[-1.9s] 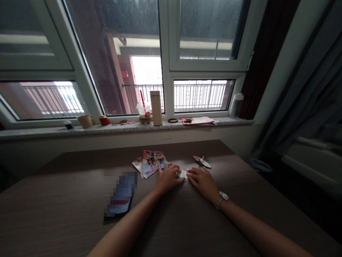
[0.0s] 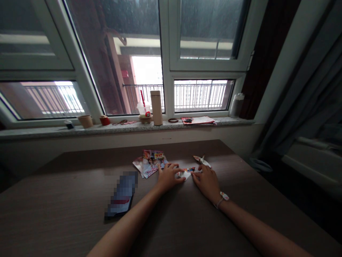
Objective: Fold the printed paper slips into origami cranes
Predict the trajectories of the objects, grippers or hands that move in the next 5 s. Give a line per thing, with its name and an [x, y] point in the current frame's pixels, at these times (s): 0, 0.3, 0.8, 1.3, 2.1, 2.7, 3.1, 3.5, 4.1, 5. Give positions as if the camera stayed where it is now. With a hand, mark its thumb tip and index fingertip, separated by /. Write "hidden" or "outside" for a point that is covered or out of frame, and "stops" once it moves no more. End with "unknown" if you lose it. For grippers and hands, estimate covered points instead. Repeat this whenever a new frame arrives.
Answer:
right hand: [194, 173]/[193, 174] [196, 171]/[196, 171] [197, 170]/[197, 172] [198, 168]/[197, 167] [193, 171]/[195, 171] [189, 176]/[195, 170] [187, 179]/[195, 171] [192, 172]/[196, 171] [187, 180]/[194, 171] [193, 171]/[193, 171]

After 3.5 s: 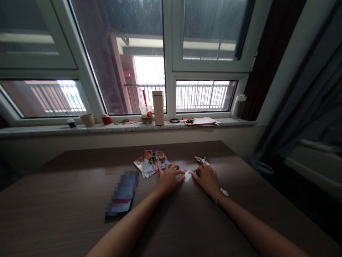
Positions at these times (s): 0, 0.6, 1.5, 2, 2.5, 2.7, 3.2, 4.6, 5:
right hand: [193, 172]/[197, 172] [188, 180]/[195, 171] [194, 172]/[193, 172] [197, 170]/[196, 169] [196, 171]/[196, 168] [196, 171]/[195, 170] [192, 174]/[195, 171] [192, 176]/[191, 177] [193, 172]/[194, 172]

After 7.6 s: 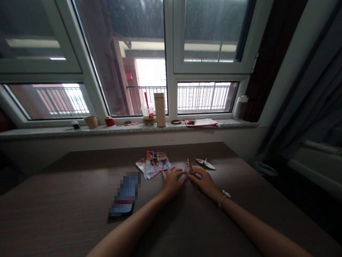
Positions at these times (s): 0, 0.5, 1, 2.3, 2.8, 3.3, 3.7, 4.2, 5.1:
partly folded printed paper slip: [189, 168] [187, 172] [189, 172] [188, 172] [189, 176] stops
right hand: [190, 175]/[189, 175] [189, 175]/[189, 175] [190, 175]/[189, 174] [192, 173]/[190, 170] [196, 175]/[191, 168] [198, 179]/[187, 175] [197, 182]/[186, 178] [189, 182]/[187, 180] [189, 184]/[187, 176]

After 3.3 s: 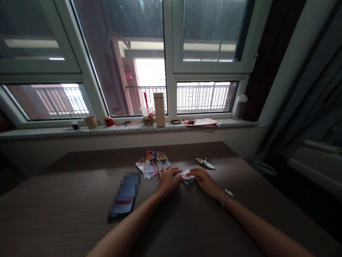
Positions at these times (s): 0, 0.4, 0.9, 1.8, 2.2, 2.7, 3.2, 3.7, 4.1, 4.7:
left hand: [181, 176]/[182, 172] [184, 180]/[184, 176] [184, 182]/[183, 174] [182, 179]/[181, 176] [184, 179]/[183, 177] stops
right hand: [198, 179]/[187, 175] [197, 181]/[186, 178] [189, 182]/[187, 180] stops

